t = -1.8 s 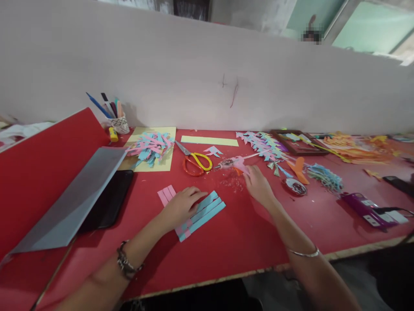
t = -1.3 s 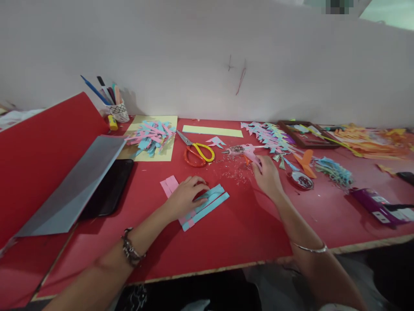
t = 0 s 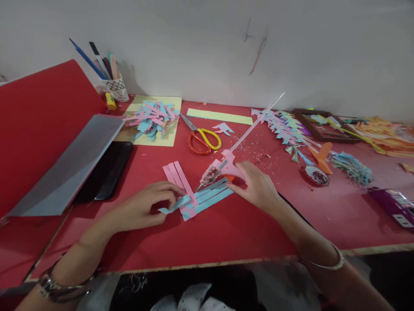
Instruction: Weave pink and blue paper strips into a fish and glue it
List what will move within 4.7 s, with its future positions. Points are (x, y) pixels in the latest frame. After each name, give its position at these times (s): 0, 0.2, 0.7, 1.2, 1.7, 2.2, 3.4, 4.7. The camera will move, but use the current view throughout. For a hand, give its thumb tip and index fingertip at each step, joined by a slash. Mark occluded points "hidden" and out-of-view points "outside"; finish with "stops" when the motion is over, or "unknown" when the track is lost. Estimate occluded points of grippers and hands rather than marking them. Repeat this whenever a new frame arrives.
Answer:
pink hot glue gun: (226, 168) (223, 171) (221, 172) (224, 171) (232, 166) (240, 161) (255, 155) (255, 154)
left hand: (161, 211)/(166, 214) (161, 211)/(167, 215) (163, 211)/(168, 214) (164, 211)/(167, 214) (163, 210)/(167, 216) (164, 210)/(166, 216) (164, 211)/(167, 216) (186, 200)/(196, 183)
right hand: (226, 181)/(229, 167) (224, 185)/(227, 170) (225, 183)/(226, 170) (230, 180)/(228, 169) (239, 176)/(237, 167) (248, 171)/(247, 161) (264, 167)/(260, 157) (216, 179)/(211, 178)

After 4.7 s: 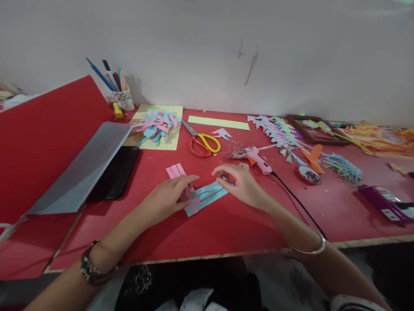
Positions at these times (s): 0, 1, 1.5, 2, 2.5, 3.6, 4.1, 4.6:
left hand: (189, 198)/(198, 183) (188, 198)/(196, 194) (188, 197)/(195, 196) (188, 199)/(194, 196) (188, 199)/(194, 196) (188, 200)/(190, 200) stops
right hand: (217, 178)/(212, 177) (225, 177)/(221, 176) (225, 176)/(224, 180) (208, 202)/(203, 194) (220, 182)/(226, 186) (202, 214)/(198, 197) (202, 213)/(200, 194) (208, 204)/(210, 191)

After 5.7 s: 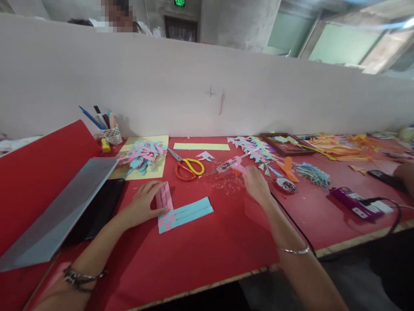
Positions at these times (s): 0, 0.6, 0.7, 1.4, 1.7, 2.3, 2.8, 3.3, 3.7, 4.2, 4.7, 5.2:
pink hot glue gun: (235, 165) (229, 163) stops
woven pink and blue paper strips: (173, 215) (172, 219) (170, 219) (170, 218) (175, 213) (167, 203) (176, 225) (182, 219) (181, 220) (187, 217) stops
left hand: (165, 206)/(165, 183) (162, 205)/(162, 179) (162, 206)/(163, 179) (167, 195)/(167, 177) (172, 200)/(176, 194) (169, 202)/(165, 207) (181, 209)/(186, 208) (183, 213)/(187, 208) (182, 211)/(184, 193) (180, 217)/(186, 205) (185, 216)/(187, 210) (179, 212)/(179, 220)
right hand: (245, 175)/(243, 174) (238, 167)/(235, 167) (238, 168)/(236, 168) (188, 215)/(183, 211) (193, 204)/(188, 207) (191, 208)/(187, 212) (184, 200)/(186, 201) (192, 192)/(192, 196) (195, 192)/(199, 191) (208, 182)/(208, 182) (200, 185)/(200, 185) (206, 190)/(204, 194)

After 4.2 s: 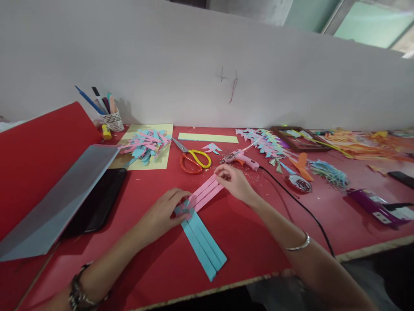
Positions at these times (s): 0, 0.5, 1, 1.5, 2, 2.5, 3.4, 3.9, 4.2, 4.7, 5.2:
pink hot glue gun: (239, 156) (239, 156) (239, 156) (239, 156) (242, 155) (218, 171) (205, 179) (206, 177) (208, 177) (216, 172) (222, 167)
left hand: (186, 212)/(192, 200) (191, 212)/(193, 205) (185, 207)/(185, 215) (182, 212)/(186, 218) (182, 211)/(185, 217) (178, 207)/(184, 212) stops
right hand: (217, 177)/(217, 176) (209, 180)/(209, 180) (215, 185)/(212, 189) (234, 173)/(229, 173) (251, 162)/(249, 160) (221, 180)/(229, 170) (214, 187)/(219, 177) (216, 184)/(221, 175) (219, 182)/(222, 174) (228, 177)/(229, 169) (234, 173)/(235, 165)

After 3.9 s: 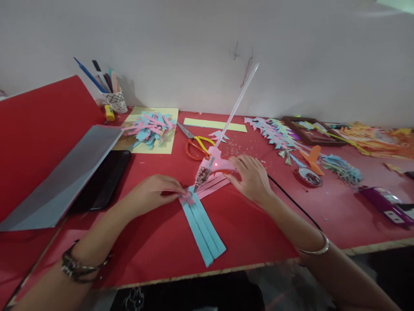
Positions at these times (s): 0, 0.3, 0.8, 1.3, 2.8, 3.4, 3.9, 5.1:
pink hot glue gun: (214, 163) (216, 163) (224, 159) (230, 154) (221, 160) (233, 155) (241, 151) (257, 148)
left hand: (183, 193)/(188, 197) (182, 193)/(188, 197) (182, 192)/(187, 198) (181, 192)/(187, 197) (181, 192)/(187, 197) (180, 192)/(187, 197) (180, 192)/(187, 197) (194, 198)/(198, 198)
right hand: (223, 172)/(228, 163) (226, 170)/(229, 162) (236, 165)/(237, 157) (242, 162)/(243, 153) (232, 166)/(233, 158) (245, 160)/(245, 154) (253, 156)/(252, 150) (236, 163)/(233, 155)

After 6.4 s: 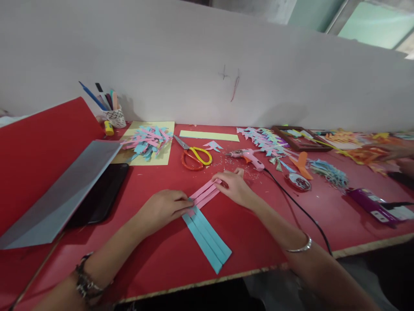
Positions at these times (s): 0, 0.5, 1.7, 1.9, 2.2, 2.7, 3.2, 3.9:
right hand: (214, 183)/(211, 184) (215, 183)/(212, 188) (212, 194)/(208, 195) (213, 193)/(210, 194) (219, 187)/(215, 186) (205, 210)/(198, 202) (208, 206)/(200, 197) (213, 196)/(210, 192)

